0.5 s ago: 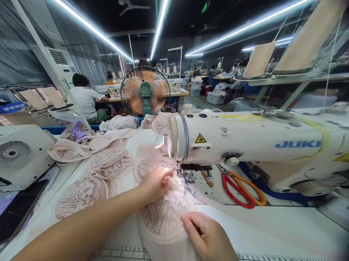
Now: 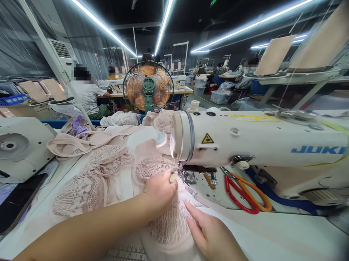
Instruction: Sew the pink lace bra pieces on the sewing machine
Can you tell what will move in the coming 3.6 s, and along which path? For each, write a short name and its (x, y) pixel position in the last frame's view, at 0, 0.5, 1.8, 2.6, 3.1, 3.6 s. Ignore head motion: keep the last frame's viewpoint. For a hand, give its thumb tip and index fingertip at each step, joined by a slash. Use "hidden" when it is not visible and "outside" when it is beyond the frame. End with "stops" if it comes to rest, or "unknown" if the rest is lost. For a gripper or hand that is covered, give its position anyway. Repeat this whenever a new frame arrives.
pink lace bra piece: (164, 203) (164, 202) (166, 187) (167, 178) (168, 177) (170, 180)
left hand: (166, 195)/(171, 187) (169, 192)/(173, 184) (159, 204)/(163, 176) (159, 175)/(162, 160) (182, 209)/(186, 201) (183, 245)/(190, 226)
right hand: (190, 216)/(181, 203) (190, 212)/(182, 199) (202, 215)/(184, 196) (211, 227)/(183, 188) (226, 249)/(195, 229) unknown

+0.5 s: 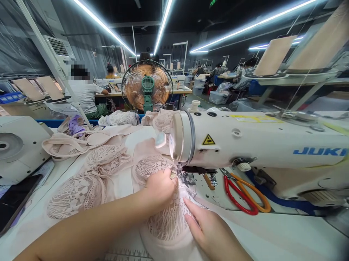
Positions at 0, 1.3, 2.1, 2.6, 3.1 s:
pink lace bra piece: (164, 203) (165, 188) (166, 179) (168, 178) (169, 181)
left hand: (168, 194)/(172, 184) (158, 205)/(162, 177) (158, 176)/(161, 161) (181, 211)/(185, 203) (182, 248)/(189, 229)
right hand: (189, 213)/(181, 200) (202, 217)/(183, 197) (210, 229)/(183, 189) (226, 252)/(194, 231) unknown

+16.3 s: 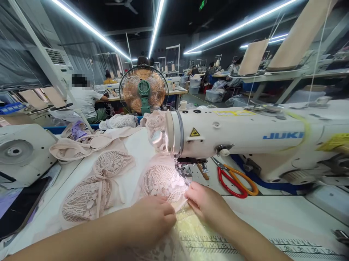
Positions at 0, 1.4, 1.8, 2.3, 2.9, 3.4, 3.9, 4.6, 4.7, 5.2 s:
pink lace bra piece: (161, 199) (150, 188) (151, 185) (153, 188) (163, 196) (165, 195) (166, 190) (167, 185) (165, 182) (165, 175)
left hand: (166, 230)/(166, 230) (164, 172)/(173, 174) (164, 166)/(172, 169) (167, 178)/(164, 180) (164, 186)/(171, 180) (168, 182)/(170, 178) (167, 173)/(169, 172) (159, 205)/(161, 179) (159, 199)/(161, 174) (157, 178)/(162, 160)
right hand: (191, 199)/(192, 207) (180, 199)/(179, 177) (179, 199)/(179, 177) (185, 203)/(185, 184) (184, 202)/(182, 213) (186, 196)/(181, 199) (188, 191)/(182, 183) (195, 207)/(190, 207) (194, 202)/(188, 202) (194, 199)/(179, 180)

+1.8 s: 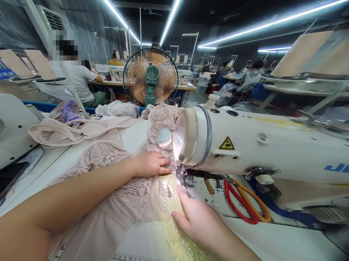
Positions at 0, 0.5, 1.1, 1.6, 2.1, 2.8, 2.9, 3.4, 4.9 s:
pink lace bra piece: (145, 190) (148, 197) (158, 206) (161, 205) (162, 197) (164, 193) (163, 189) (163, 180) (163, 177)
left hand: (163, 169)/(172, 173) (167, 186)/(162, 189) (160, 192)/(169, 187) (165, 189)/(168, 184) (165, 177)/(167, 176) (152, 217)/(158, 184) (153, 209)/(158, 178) (154, 183)/(161, 161) (175, 257)/(184, 235)
right hand: (177, 212)/(178, 184) (186, 225)/(187, 197) (185, 222)/(179, 233) (188, 214)/(179, 213) (188, 205)/(181, 192) (195, 226)/(188, 224) (195, 220)/(188, 218) (195, 215)/(178, 188) (211, 253)/(193, 243)

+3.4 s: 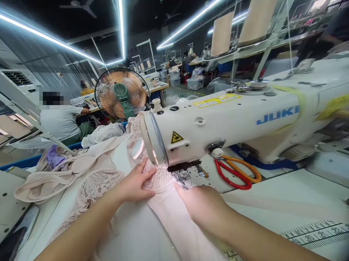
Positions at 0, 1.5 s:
left hand: (153, 194)/(155, 169) (190, 259)/(193, 232)
right hand: (198, 208)/(177, 188) (222, 238)/(207, 236)

